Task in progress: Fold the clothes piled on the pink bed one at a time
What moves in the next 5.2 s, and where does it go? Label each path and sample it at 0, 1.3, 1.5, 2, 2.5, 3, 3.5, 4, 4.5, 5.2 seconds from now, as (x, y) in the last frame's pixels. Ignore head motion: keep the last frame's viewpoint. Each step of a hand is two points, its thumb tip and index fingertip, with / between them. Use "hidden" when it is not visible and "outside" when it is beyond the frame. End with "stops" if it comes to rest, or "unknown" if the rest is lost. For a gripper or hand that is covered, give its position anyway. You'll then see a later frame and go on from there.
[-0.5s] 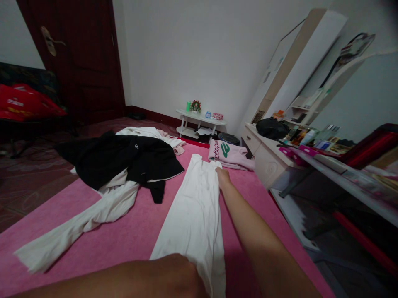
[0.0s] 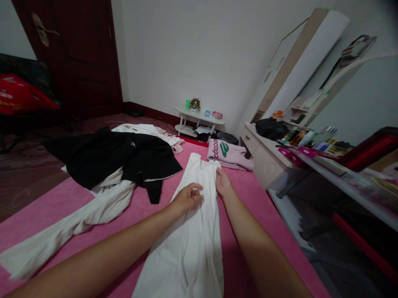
white long-sleeved top: (198, 215) (193, 225) (192, 232) (200, 231) (197, 227) (197, 226) (194, 227) (207, 224) (200, 212) (193, 211)
left hand: (206, 197)/(203, 191) (179, 214)/(192, 209) (186, 229)/(202, 226) (193, 236)/(200, 235) (200, 216)/(186, 219) (180, 233)/(188, 234) (175, 245)/(187, 244) (197, 202)/(194, 217) (189, 186)/(188, 185) (186, 178)/(186, 168)

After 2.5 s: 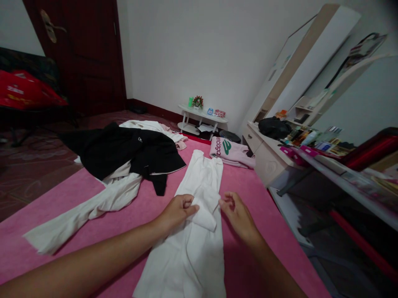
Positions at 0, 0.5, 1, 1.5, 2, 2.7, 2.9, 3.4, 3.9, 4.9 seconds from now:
white long-sleeved top: (200, 217) (201, 215) (198, 217) (213, 213) (205, 204) (198, 202) (208, 191) (201, 206) (205, 194) (210, 185)
left hand: (204, 207)/(190, 209) (185, 221)/(192, 222) (180, 231)/(191, 231) (202, 192)/(198, 206) (194, 179)/(192, 179) (190, 172)/(190, 164) (208, 202)/(211, 186) (205, 189)/(207, 178) (203, 161)/(199, 148) (197, 187)/(200, 180)
right hand: (219, 200)/(222, 195) (228, 225)/(215, 218) (211, 236)/(199, 222) (224, 207)/(218, 209) (224, 195)/(224, 181) (204, 201)/(200, 186) (196, 221)/(195, 197) (208, 195)/(211, 181) (220, 163)/(220, 162) (215, 173)/(218, 170)

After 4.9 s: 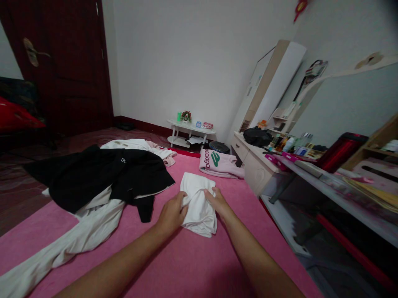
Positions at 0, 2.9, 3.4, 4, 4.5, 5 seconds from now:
white long-sleeved top: (198, 203) (236, 188) stops
black long-sleeved sweatshirt: (109, 174) (165, 238) (157, 222) (148, 204) (195, 227) (191, 231)
left hand: (186, 207)/(189, 198) (191, 274)/(205, 235) unknown
right hand: (203, 188)/(208, 185) (215, 185)/(204, 187) (185, 207)/(187, 192) (160, 219)/(156, 209) unknown

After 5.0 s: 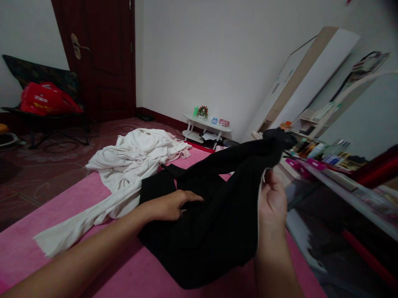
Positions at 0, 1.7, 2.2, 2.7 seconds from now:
black long-sleeved sweatshirt: (215, 215) (160, 193) (175, 192) (189, 192)
left hand: (186, 213)/(207, 202) (110, 151)/(114, 148) unknown
right hand: (269, 173)/(269, 171) (160, 227)/(161, 219) unknown

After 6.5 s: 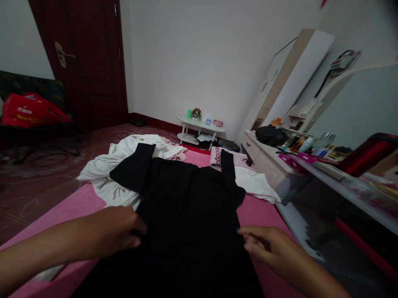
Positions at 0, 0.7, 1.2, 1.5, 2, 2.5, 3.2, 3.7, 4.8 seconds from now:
black long-sleeved sweatshirt: (183, 223) (185, 215) (189, 213) (189, 216) (194, 218) (188, 222) (179, 222) (180, 227) (197, 228)
left hand: (148, 235)/(152, 235) (175, 170)/(174, 162) (182, 164)/(178, 154) (186, 173)/(184, 165) (191, 188)/(186, 175) (186, 211)/(183, 193) (143, 168)/(138, 170) (182, 149)/(188, 144) (171, 236)/(167, 234)
right hand: (244, 248)/(234, 240) (215, 178)/(219, 174) (221, 173)/(225, 166) (213, 182)/(212, 175) (227, 183)/(226, 175) (203, 189)/(204, 179) (186, 197)/(186, 187) (180, 206)/(173, 203) (210, 177)/(207, 168)

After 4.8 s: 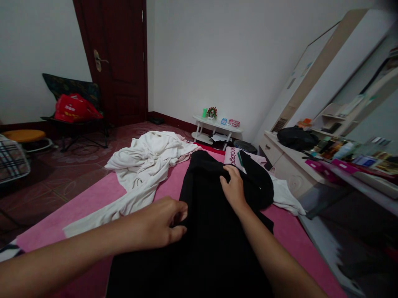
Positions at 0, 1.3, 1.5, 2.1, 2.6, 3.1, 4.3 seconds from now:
black long-sleeved sweatshirt: (208, 228) (216, 208) (215, 207) (217, 211) (208, 233) (212, 230) (216, 228)
left hand: (182, 230)/(179, 228) (204, 207)/(205, 209) (204, 207)/(206, 209) (210, 216)/(206, 213) (192, 192)/(198, 185) (191, 193)/(196, 186) (209, 209)/(205, 192)
right hand: (224, 177)/(221, 168) (219, 167)/(218, 164) (198, 167)/(200, 160) (197, 171)/(201, 165) (201, 185)/(202, 176) (206, 290)/(179, 277) (267, 206)/(272, 207)

